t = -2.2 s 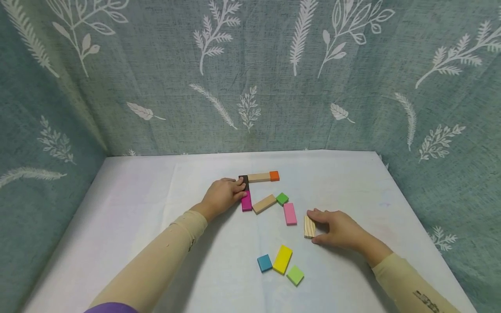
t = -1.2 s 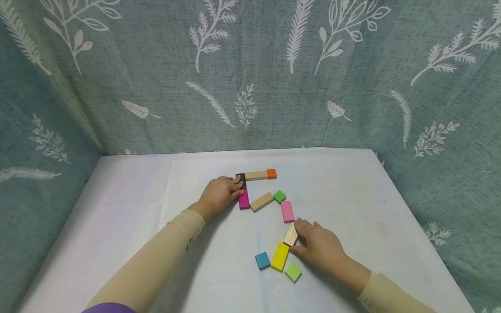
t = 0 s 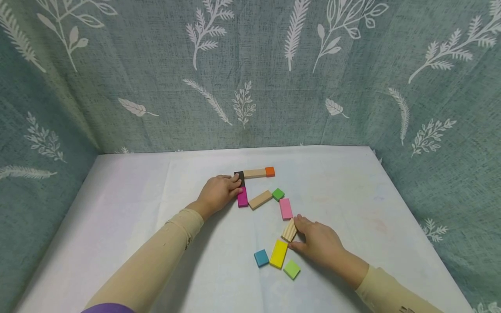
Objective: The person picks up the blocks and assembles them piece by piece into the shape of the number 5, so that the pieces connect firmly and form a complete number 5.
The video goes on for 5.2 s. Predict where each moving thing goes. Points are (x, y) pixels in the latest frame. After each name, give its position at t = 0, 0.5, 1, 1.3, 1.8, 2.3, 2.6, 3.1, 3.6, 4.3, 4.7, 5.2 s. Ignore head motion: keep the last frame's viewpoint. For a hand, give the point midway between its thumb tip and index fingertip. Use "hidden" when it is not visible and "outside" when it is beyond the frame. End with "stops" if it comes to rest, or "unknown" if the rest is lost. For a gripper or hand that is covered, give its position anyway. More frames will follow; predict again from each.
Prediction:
yellow rectangular block: (279, 254) (279, 254) (279, 254) (279, 254) (279, 254) (279, 254) (280, 253) (275, 245) (268, 241) (267, 241) (279, 249) (279, 248)
left hand: (236, 185) (237, 186) (237, 186) (240, 181) (267, 240) (255, 263) (273, 255) (266, 243) (259, 239) (261, 240) (272, 248) (271, 249)
right hand: (285, 231) (286, 218) stops

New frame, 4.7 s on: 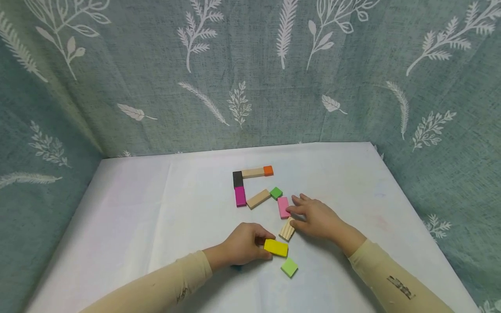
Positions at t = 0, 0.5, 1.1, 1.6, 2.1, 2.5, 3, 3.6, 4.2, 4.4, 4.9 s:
blue square block: (237, 266) (237, 266) (237, 266) (239, 254) (239, 242) (241, 233) (245, 238) (256, 245) stops
light green square block: (290, 267) (290, 267) (290, 267) (290, 267) (290, 267) (290, 267) (290, 267) (290, 267) (290, 267) (290, 267) (269, 264)
left hand: (268, 246) (268, 248) (238, 247) (237, 254) (235, 243) (239, 234) (242, 237) (253, 248) (252, 251) (265, 251) (278, 283)

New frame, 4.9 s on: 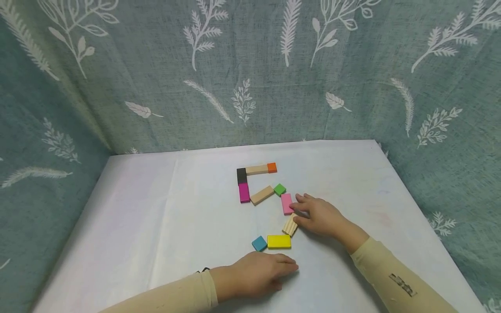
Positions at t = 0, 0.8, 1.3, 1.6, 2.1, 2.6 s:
light green square block: (272, 260) (242, 255) (238, 230) (245, 227) (248, 234) (248, 234)
left hand: (281, 277) (238, 255) (234, 232) (241, 230) (243, 236) unknown

